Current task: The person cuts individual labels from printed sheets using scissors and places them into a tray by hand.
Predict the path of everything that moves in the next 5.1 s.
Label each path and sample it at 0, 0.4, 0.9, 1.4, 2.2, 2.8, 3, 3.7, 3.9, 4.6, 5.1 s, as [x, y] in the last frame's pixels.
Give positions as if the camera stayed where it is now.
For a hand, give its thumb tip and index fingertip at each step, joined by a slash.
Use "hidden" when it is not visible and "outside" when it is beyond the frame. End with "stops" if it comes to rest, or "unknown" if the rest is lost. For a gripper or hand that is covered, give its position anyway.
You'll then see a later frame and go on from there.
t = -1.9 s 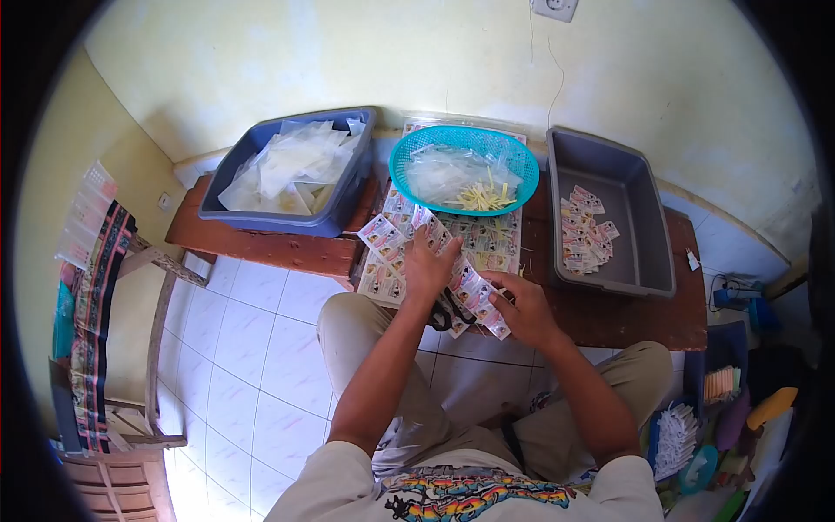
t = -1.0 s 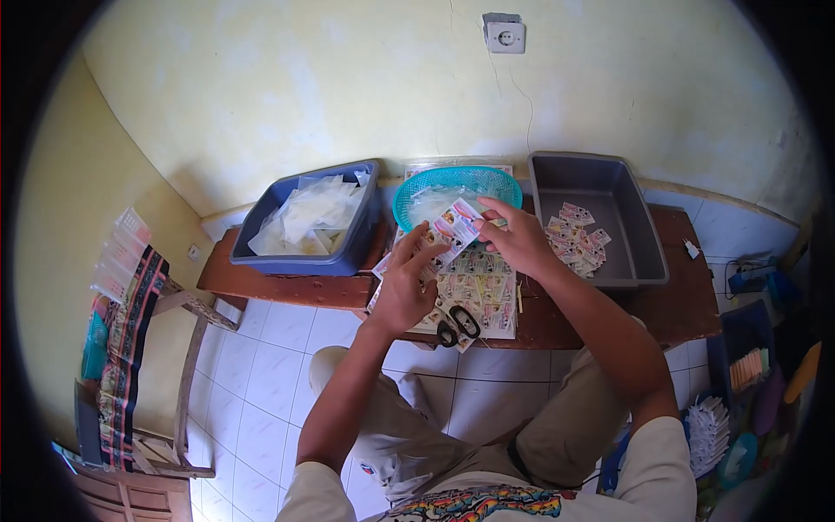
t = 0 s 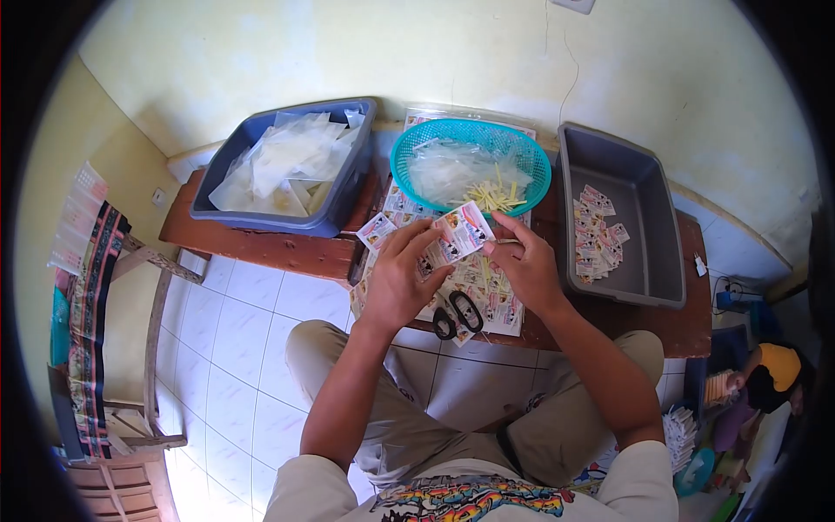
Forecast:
black-handled scissors: [449, 305] [449, 305] [446, 309] [449, 308] [503, 299] stops
long strip of printed labels: [415, 261] [400, 263] [394, 264] [388, 264] [404, 255] [430, 256] stops
left hand: [444, 271]/[439, 229] [432, 264]/[421, 230] unknown
right hand: [486, 246]/[489, 216] [461, 306]/[463, 268] [446, 319]/[446, 279] [455, 320]/[446, 282] [492, 339]/[497, 277] [493, 326]/[496, 267] stops

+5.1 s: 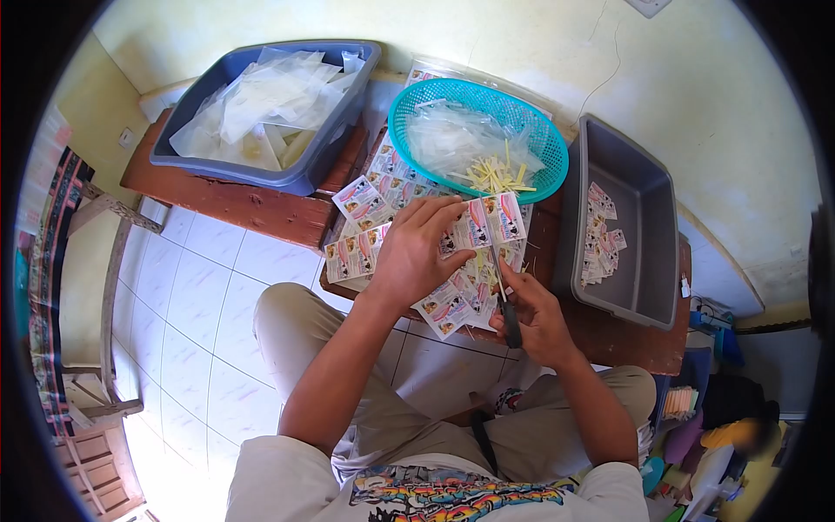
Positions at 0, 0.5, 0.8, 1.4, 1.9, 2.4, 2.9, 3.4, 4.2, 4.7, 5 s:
black-handled scissors: [504, 292] [503, 293] [502, 293] [503, 294] [505, 293] [506, 284] [504, 285] [505, 284] [490, 279] [485, 277] [482, 276]
long strip of printed labels: [424, 239] [425, 239] [424, 239] [423, 239] [423, 239] [425, 243] [423, 244] [396, 252] [384, 245] stops
right hand: [487, 324]/[500, 259] [487, 324]/[499, 261] [486, 325]/[497, 262] [487, 324]/[497, 262] [490, 324]/[499, 262] [489, 318]/[501, 258] [491, 313]/[497, 258] [489, 317]/[503, 261] [500, 321]/[495, 278] stops

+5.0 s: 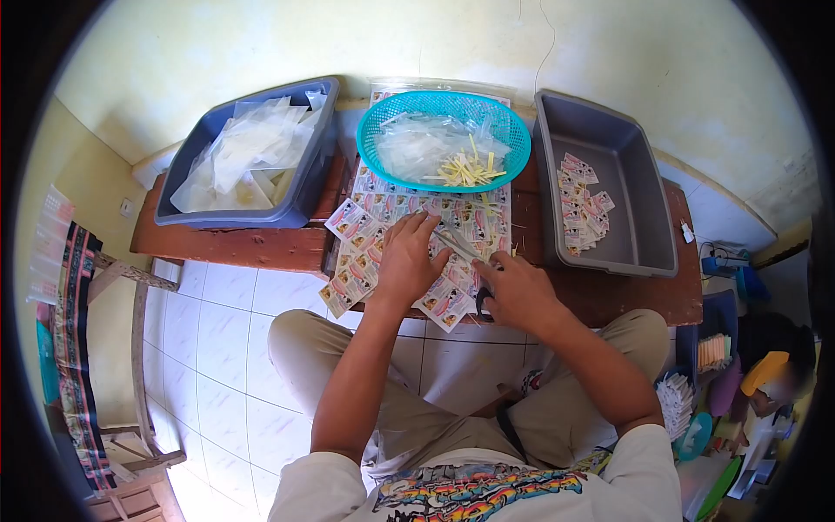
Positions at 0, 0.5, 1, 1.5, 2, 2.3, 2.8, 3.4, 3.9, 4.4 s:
single printed label: hidden hidden [482, 220] [468, 231] [489, 251] [495, 260] [489, 256] [467, 229] [458, 216] [438, 221]
left hand: [444, 250]/[435, 216] [453, 256]/[445, 223] [442, 261]/[434, 228] [446, 257]/[446, 230] [472, 265]/[466, 245] [480, 278]/[472, 257] [473, 272]/[470, 255] [455, 244]/[449, 227] [449, 228]/[442, 214] [431, 235]/[425, 220]
right hand: [494, 295]/[481, 263] [474, 242]/[494, 229] [477, 233]/[490, 215] [482, 232]/[487, 220] [499, 257]/[502, 241] [509, 269]/[514, 248] [502, 255]/[504, 233] [496, 284]/[502, 254] [494, 298]/[489, 258] [498, 296]/[487, 256]

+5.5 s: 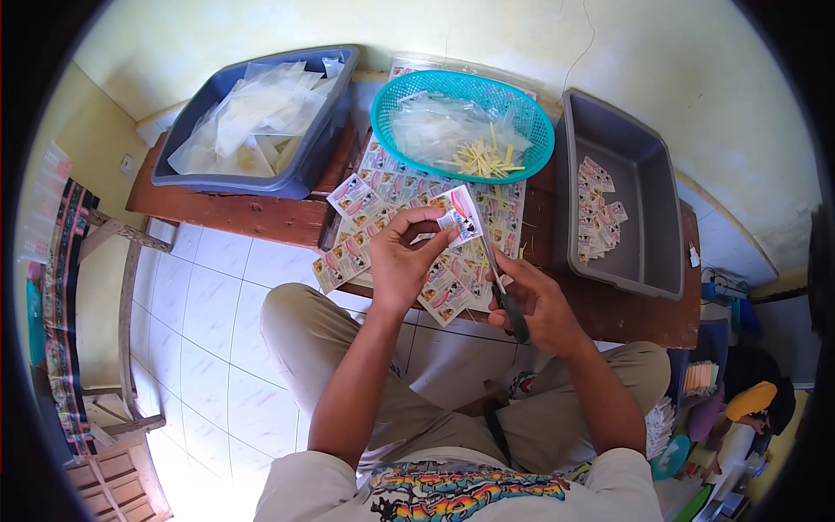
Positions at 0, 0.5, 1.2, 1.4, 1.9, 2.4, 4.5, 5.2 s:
single printed label: [457, 215] [461, 219] [464, 221] [463, 221] [463, 221] [463, 219] [475, 228] [476, 232]
left hand: [450, 235]/[441, 212] [456, 238]/[445, 217] [458, 241]/[449, 218] [458, 239]/[448, 217] [457, 238]/[449, 214] [457, 237]/[450, 212] [467, 246]/[460, 220] [470, 250]/[465, 223]

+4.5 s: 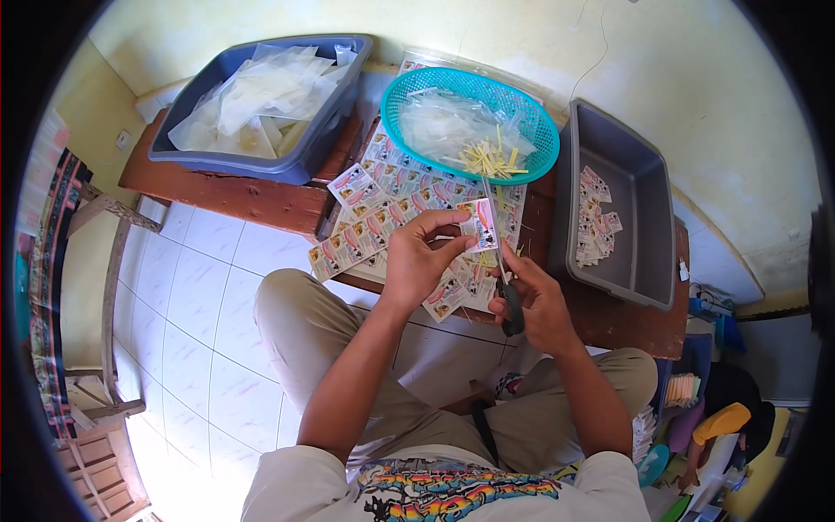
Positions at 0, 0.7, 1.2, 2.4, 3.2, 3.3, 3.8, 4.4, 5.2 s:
single printed label: [479, 226] [481, 230] [482, 231] [482, 232] [477, 233] [478, 234] [475, 235] [480, 252] [502, 238]
left hand: [470, 243]/[465, 217] [473, 247]/[469, 220] [473, 248]/[471, 220] [473, 245]/[470, 221] [469, 246]/[466, 224] [471, 248]/[468, 226] [466, 242]/[466, 223] [463, 246]/[475, 231] [489, 254]/[504, 216]
right hand: [487, 306]/[498, 241] [489, 303]/[501, 241] [488, 303]/[500, 242] [492, 295]/[508, 234] [503, 300]/[509, 253] [505, 300]/[507, 255] [497, 304]/[498, 256] [506, 259]/[506, 237] [513, 240]/[510, 226]

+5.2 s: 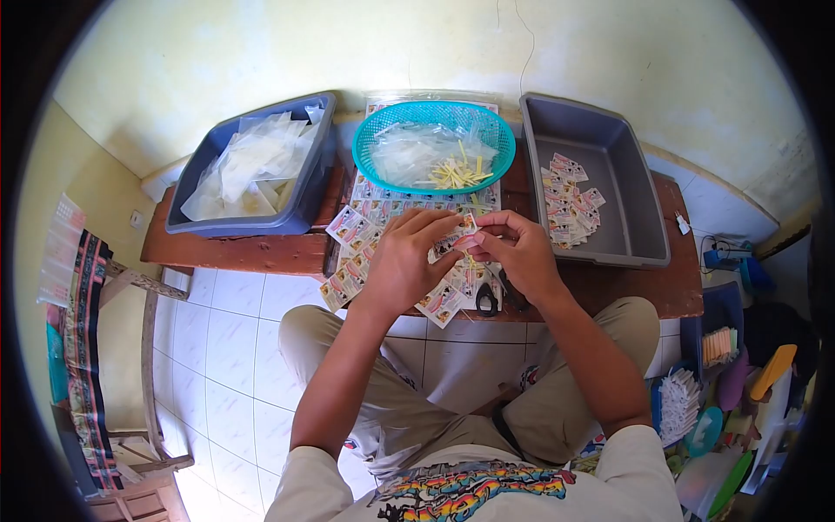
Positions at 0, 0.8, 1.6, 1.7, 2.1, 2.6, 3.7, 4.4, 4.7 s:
black-handled scissors: [489, 279] [486, 265] [491, 261] [487, 262] [485, 272] [480, 277] stops
single printed label: [466, 236] [450, 242] [446, 239] [444, 239] stops
left hand: [456, 252]/[457, 216] [446, 258]/[449, 228] [442, 256]/[445, 225] [440, 256]/[443, 225] [433, 249]/[435, 229] [436, 250]/[438, 231] stops
right hand: [478, 236]/[475, 224] [495, 295]/[496, 260] [494, 294]/[494, 252] [489, 298]/[490, 253] [473, 302]/[477, 244] [470, 310]/[471, 249] stops

